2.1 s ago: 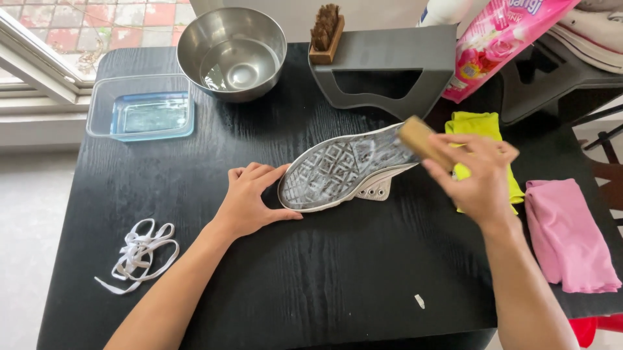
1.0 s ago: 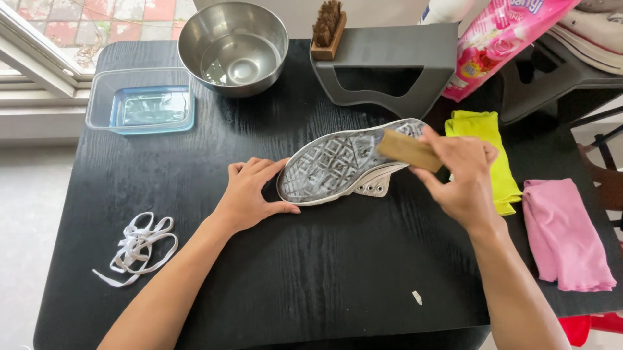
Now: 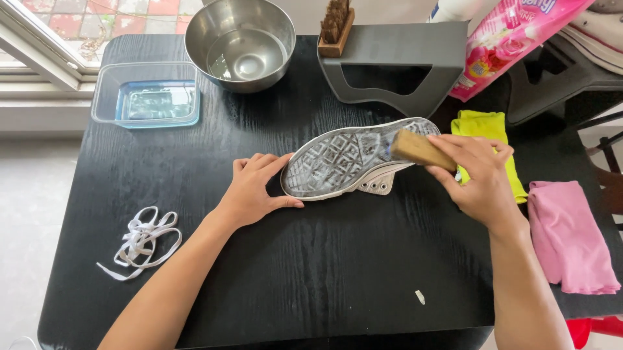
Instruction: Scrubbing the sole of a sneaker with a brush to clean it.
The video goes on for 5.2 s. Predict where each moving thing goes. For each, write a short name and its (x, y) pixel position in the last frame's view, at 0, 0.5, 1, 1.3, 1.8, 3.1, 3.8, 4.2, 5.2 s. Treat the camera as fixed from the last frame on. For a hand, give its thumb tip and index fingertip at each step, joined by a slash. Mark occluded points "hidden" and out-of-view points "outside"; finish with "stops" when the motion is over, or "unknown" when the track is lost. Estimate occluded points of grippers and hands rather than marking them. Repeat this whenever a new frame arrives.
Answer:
wooden scrub brush with blue bristles: (423, 151) (433, 139) (445, 133) (401, 151) (397, 150) (384, 160) (430, 139) (430, 137) (439, 145)
left hand: (303, 205)/(293, 155) (303, 207)/(291, 156) (306, 218)/(296, 167) stops
right hand: (433, 166)/(433, 139) (428, 159)/(436, 137) (435, 148)/(453, 129) (397, 167)/(409, 147) (392, 168)/(405, 146) (387, 177)/(395, 154) (430, 155)/(430, 138) (435, 151)/(430, 133) (450, 163)/(441, 142)

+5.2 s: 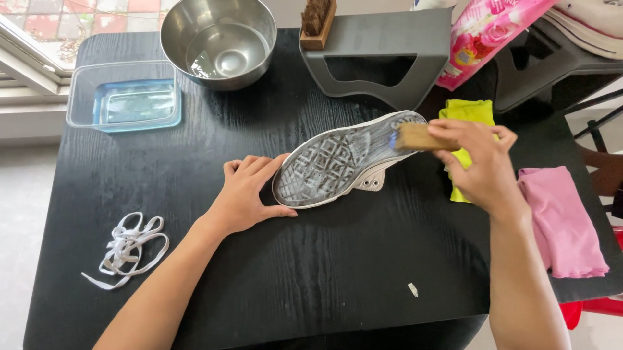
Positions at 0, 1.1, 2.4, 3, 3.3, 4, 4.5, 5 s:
wooden scrub brush with blue bristles: (426, 137) (358, 177) (404, 139) (414, 134) (423, 143) (455, 147) (446, 153) (405, 153)
right hand: (438, 155)/(429, 134) (366, 177)/(366, 168) (415, 154)/(409, 136) (415, 153)/(418, 129) (425, 161)/(433, 124) (450, 167)/(461, 127) (448, 169)/(446, 134) (417, 162)/(406, 145)

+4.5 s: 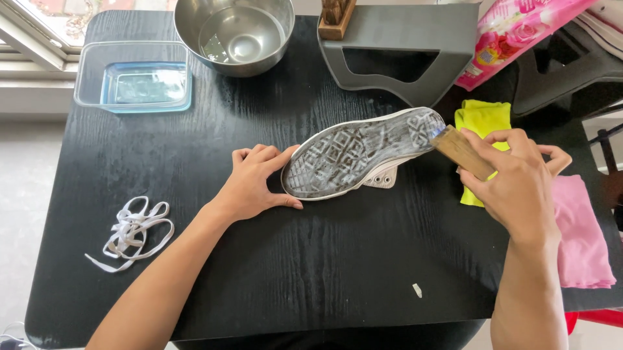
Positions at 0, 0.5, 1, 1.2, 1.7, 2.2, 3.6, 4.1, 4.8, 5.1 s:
wooden scrub brush with blue bristles: (461, 154) (421, 151) (468, 135) (451, 129) (402, 146) (405, 145) (405, 141) (421, 132) (423, 150) (435, 147)
left hand: (303, 209)/(301, 149) (302, 207)/(299, 148) (302, 207)/(299, 148) (301, 207)/(298, 148) (303, 211)/(299, 149) (317, 218)/(310, 156) (307, 215)/(304, 152) stops
right hand: (463, 170)/(464, 134) (432, 162)/(424, 144) (460, 154)/(473, 121) (444, 147)/(459, 121) (405, 162)/(412, 139) (402, 161)/(414, 139) (404, 158)/(414, 134) (420, 149)/(430, 129) (419, 169)/(437, 136) (426, 171)/(438, 135)

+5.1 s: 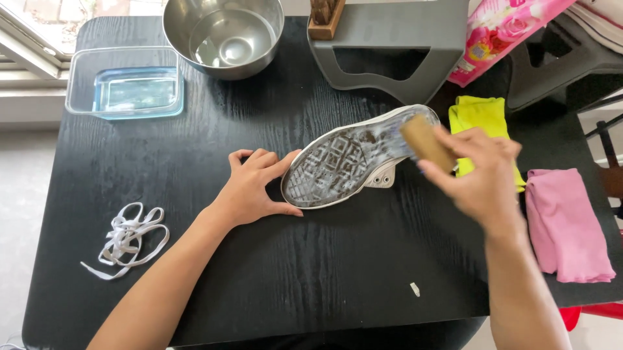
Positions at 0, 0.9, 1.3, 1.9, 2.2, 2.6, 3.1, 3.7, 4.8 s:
wooden scrub brush with blue bristles: (427, 145) (390, 159) (406, 144) (442, 123) (440, 120) (401, 133) (362, 164) (391, 146) (371, 141)
left hand: (300, 216)/(300, 155) (301, 217)/(298, 151) (302, 216)/(297, 151) (302, 215)/(298, 153) (303, 213)/(298, 147) (305, 214)/(300, 147) (310, 212)/(298, 151) (307, 211)/(301, 157) (303, 203)/(295, 145)
right hand: (419, 169)/(430, 133) (411, 163)/(400, 145) (411, 160)/(416, 128) (435, 143)/(445, 117) (438, 136)/(445, 113) (399, 148)/(399, 127) (374, 177)/(375, 155) (409, 153)/(401, 140) (393, 146)/(368, 132)

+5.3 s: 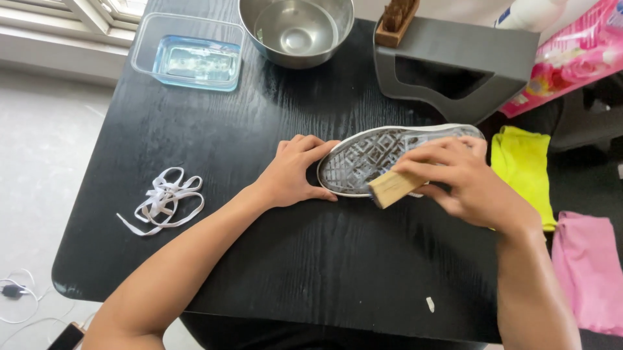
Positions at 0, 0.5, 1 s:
wooden scrub brush with blue bristles: (397, 185) (416, 138) (441, 134)
right hand: (421, 185)/(400, 165) (418, 158)/(415, 127) (430, 155)/(443, 130)

